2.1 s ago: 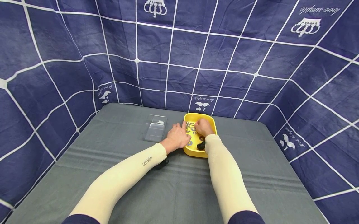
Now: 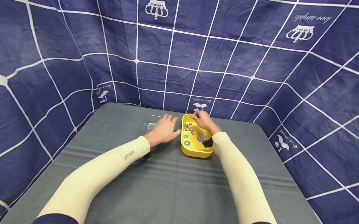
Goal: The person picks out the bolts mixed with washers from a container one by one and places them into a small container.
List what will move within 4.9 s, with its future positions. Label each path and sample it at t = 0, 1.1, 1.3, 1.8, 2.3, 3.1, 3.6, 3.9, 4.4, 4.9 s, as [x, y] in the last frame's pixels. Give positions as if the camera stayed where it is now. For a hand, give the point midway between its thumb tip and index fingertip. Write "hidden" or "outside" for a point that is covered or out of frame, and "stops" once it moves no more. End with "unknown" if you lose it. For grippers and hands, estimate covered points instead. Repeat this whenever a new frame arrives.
small silver bolt: [190, 117] [180, 114] [178, 113] [174, 113] [169, 114] [163, 115] [159, 116] [157, 117] [161, 127] [161, 127]
left hand: [176, 125] [151, 121] [148, 120] [145, 120] [146, 120] [149, 121] stops
right hand: [191, 117] [182, 114] [180, 114] [176, 114] [170, 115] [164, 115] [160, 117] [158, 117] [159, 119] [163, 117]

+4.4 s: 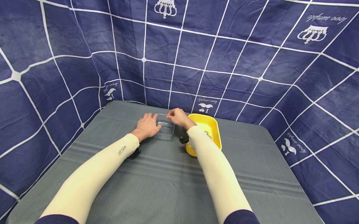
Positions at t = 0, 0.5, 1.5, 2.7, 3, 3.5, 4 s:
left hand: [155, 120] [156, 120] [170, 121] [189, 124] [191, 126] [190, 127] [189, 128]
right hand: [164, 118] [168, 116] [182, 117] [193, 119] [196, 120] [196, 121] [194, 125]

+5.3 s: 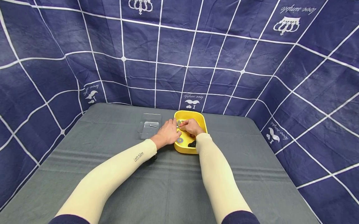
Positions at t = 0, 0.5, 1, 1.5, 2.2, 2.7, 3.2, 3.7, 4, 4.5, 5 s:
small silver bolt: [179, 126] [179, 127] [179, 127] [179, 125] [181, 123] [181, 119] [179, 116] [173, 114] [169, 114] [164, 114] [158, 114]
left hand: [175, 125] [175, 126] [175, 127] [175, 127] [175, 128] [175, 125] [169, 122] [160, 120] [154, 120] [148, 120] [142, 121]
right hand: [178, 129] [178, 129] [179, 129] [180, 129] [181, 124] [181, 121] [178, 117] [173, 115] [169, 115] [163, 116] [158, 115]

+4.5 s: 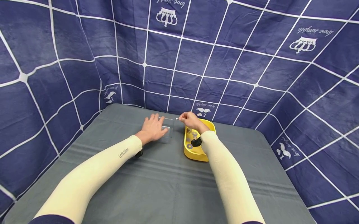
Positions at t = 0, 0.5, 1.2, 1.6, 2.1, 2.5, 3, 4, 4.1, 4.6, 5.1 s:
small silver bolt: [178, 119] [172, 118] [169, 117] [167, 118] [165, 119] [161, 129] stops
left hand: [162, 123] [157, 123] [155, 124] [154, 125] [155, 124] [155, 125] [156, 125] [160, 124] [162, 124] [169, 125] [174, 124]
right hand: [177, 120] [172, 119] [169, 119] [167, 120] [165, 120] [162, 122] [163, 121] [172, 120] [174, 120] [179, 119] [184, 119]

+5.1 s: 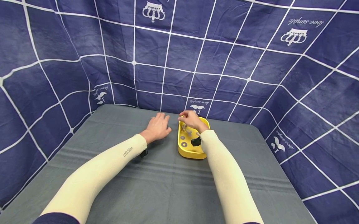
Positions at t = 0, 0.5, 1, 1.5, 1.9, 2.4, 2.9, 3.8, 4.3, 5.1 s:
left hand: [166, 123] [172, 123] [178, 127] [180, 129] stops
right hand: [177, 117] [181, 119] [184, 122] [187, 124] [187, 126] [188, 127] [187, 127] stops

